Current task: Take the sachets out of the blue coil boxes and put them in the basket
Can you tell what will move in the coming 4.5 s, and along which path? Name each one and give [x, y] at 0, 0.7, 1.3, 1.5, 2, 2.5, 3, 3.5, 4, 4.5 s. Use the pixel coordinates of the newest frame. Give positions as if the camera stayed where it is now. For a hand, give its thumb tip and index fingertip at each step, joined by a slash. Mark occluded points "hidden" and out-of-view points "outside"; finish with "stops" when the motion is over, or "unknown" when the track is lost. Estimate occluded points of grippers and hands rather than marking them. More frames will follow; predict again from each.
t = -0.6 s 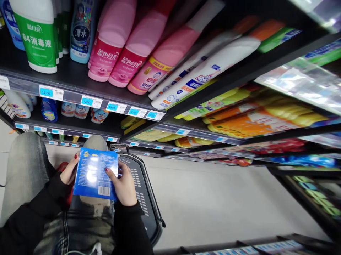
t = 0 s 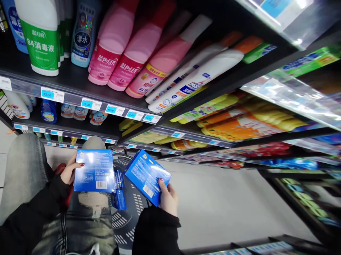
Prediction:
blue mosquito coil box: hidden hidden [120, 171] [142, 174] hidden hidden hidden hidden hidden hidden
blue mosquito coil box: hidden hidden hidden hidden hidden hidden hidden [133, 171] [100, 165] hidden
left hand: [83, 165]/[85, 152] [83, 158]/[83, 149] [88, 163]/[88, 156] [83, 163]/[86, 162] [80, 163]/[86, 159] [76, 150]/[91, 156] [85, 156]/[89, 157] [84, 156]/[89, 156] [84, 161]/[85, 152] [83, 158]/[89, 153]

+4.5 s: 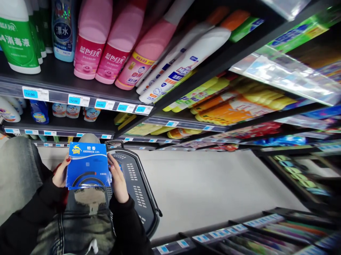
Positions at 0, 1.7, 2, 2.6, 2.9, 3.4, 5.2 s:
stack of blue mosquito coil boxes: [88, 166] [92, 166] [86, 165] [78, 165] [82, 163] [80, 166] [85, 166]
blue mosquito coil box: hidden hidden hidden hidden [135, 168] [98, 163] hidden
left hand: [73, 157]/[81, 152] [74, 157]/[79, 153] [70, 157]/[79, 156] [66, 156]/[76, 154] [70, 158]/[77, 152] [72, 156]/[81, 156] [65, 153]/[82, 156]
right hand: [112, 164]/[108, 155] [104, 164]/[106, 155] [108, 157]/[103, 156] [109, 162]/[105, 166] [149, 165]/[148, 167] [91, 169]/[86, 157] [102, 151]/[106, 143]

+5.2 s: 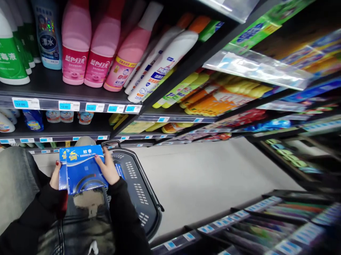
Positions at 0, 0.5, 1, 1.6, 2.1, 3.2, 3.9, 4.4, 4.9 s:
stack of blue mosquito coil boxes: [83, 170] [79, 183] [108, 177] [132, 177] [123, 168] [128, 169] stops
stack of blue mosquito coil boxes: hidden [111, 171] [111, 171] [111, 171] [111, 171] [109, 168] [111, 167] [131, 172] [109, 177]
right hand: [96, 154]/[100, 146] [102, 165]/[105, 151] [115, 185]/[111, 144] [144, 176]/[144, 166] [124, 169]/[135, 163] [100, 178]/[107, 174] [102, 178]/[111, 174] [133, 179]/[134, 173] [113, 161]/[105, 158]

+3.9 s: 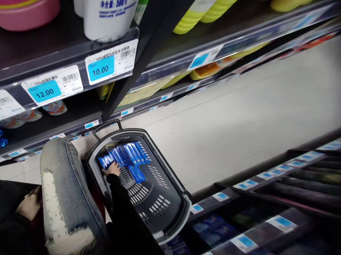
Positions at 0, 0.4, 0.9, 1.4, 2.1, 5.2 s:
stack of blue mosquito coil boxes: [109, 159] [124, 190] hidden outside outside outside
left hand: [41, 195]/[46, 190] [40, 182]/[41, 176] outside/[16, 226] outside/[15, 212] [3, 218]/[25, 196] outside/[20, 207]
right hand: [104, 170]/[114, 162] [135, 182]/[137, 168] outside/[47, 220] [18, 229]/[47, 200] [26, 233]/[51, 202] unknown

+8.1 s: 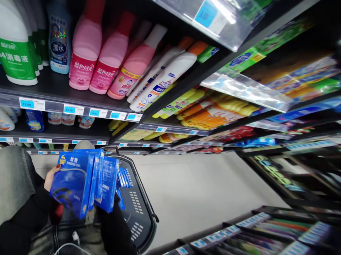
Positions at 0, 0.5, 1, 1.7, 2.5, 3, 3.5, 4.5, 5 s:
stack of blue mosquito coil boxes: [83, 181] [85, 178] [91, 176] [90, 172] [81, 173] [80, 171] [83, 171] [77, 172] [79, 173]
blue mosquito coil box: hidden hidden hidden hidden hidden [128, 173] [88, 169] hidden hidden
blue mosquito coil box: hidden hidden hidden hidden hidden hidden hidden [102, 168] [106, 160]
left hand: [62, 167]/[69, 165] [68, 159]/[72, 153] [75, 166]/[80, 163] [72, 165]/[77, 160] [68, 167]/[75, 163] [68, 167]/[73, 164] [69, 165]/[76, 164] [65, 165]/[73, 161] unknown

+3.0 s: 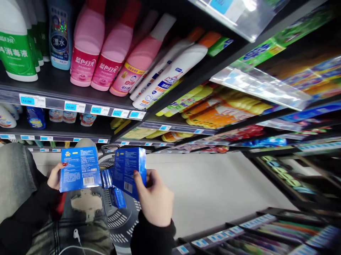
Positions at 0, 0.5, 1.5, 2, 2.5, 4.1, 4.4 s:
stack of blue mosquito coil boxes: [80, 169] [84, 169] [77, 170] [80, 171] [82, 172] [93, 174] [86, 173]
blue mosquito coil box: [129, 172] [88, 167] hidden hidden hidden hidden hidden
blue mosquito coil box: hidden hidden [103, 166] [107, 159] [90, 172] hidden hidden
right hand: [132, 170]/[137, 178] [77, 176]/[76, 170] [110, 163]/[108, 163] [108, 174]/[110, 158] [82, 179]/[86, 163] [79, 173]/[79, 165] [95, 172]/[93, 164]

